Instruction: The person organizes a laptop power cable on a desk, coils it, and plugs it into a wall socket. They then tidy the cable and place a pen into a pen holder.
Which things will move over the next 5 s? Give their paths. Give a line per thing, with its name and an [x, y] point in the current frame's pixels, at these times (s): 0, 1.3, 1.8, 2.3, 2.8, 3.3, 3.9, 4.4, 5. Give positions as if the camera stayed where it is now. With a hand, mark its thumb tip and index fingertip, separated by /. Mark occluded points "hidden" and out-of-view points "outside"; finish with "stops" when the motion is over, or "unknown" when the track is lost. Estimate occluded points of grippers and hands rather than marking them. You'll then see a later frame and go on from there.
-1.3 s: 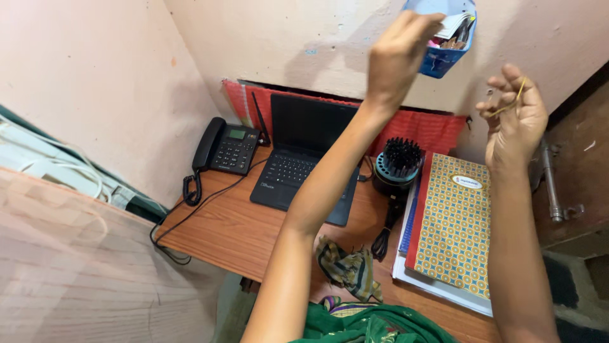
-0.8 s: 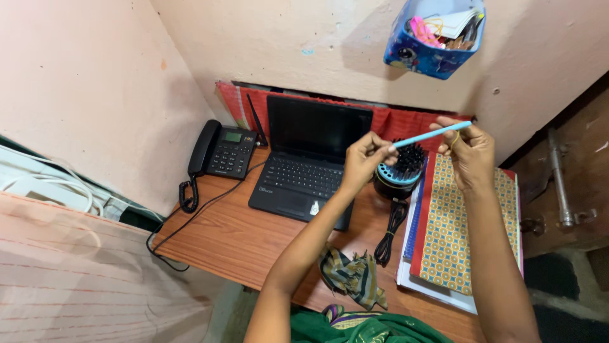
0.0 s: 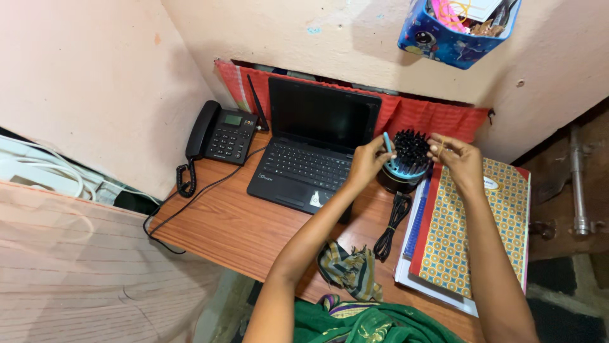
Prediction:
light blue pen: [388, 146] [395, 157] hidden hidden hidden hidden [395, 168] stops
yellow rubber band: [441, 149] [431, 154] [428, 155] [424, 152] [421, 154] [414, 160] hidden hidden [468, 232]
left hand: [395, 154]/[391, 146] [399, 160]/[395, 151] [398, 160]/[398, 153] [400, 164]/[401, 149] [399, 162]/[399, 152] [413, 165]/[407, 159] [392, 190]/[392, 191] [415, 216]/[413, 218] [440, 228]/[438, 224]
right hand: [435, 146]/[434, 135] [426, 153]/[425, 141] [421, 156]/[422, 142] [416, 159]/[418, 142] [413, 159]/[415, 144] [406, 177]/[408, 146] [395, 204]/[396, 196] [437, 222]/[436, 212] [464, 232]/[462, 224]

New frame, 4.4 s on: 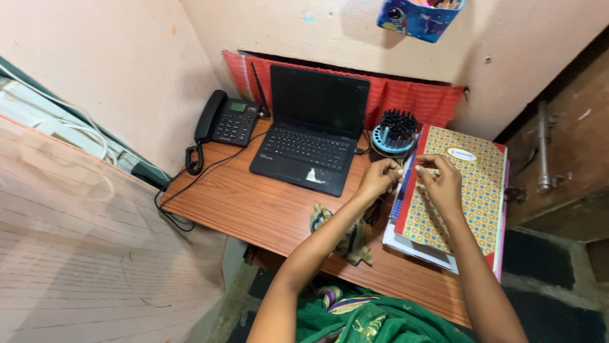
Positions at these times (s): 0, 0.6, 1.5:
yellow rubber band: hidden [450, 183] [433, 195]
left hand: [402, 171]/[401, 174] [426, 184]/[424, 182] [399, 188]/[400, 181]
right hand: [419, 169]/[419, 161] [446, 182]/[445, 177] [387, 200]/[398, 182]

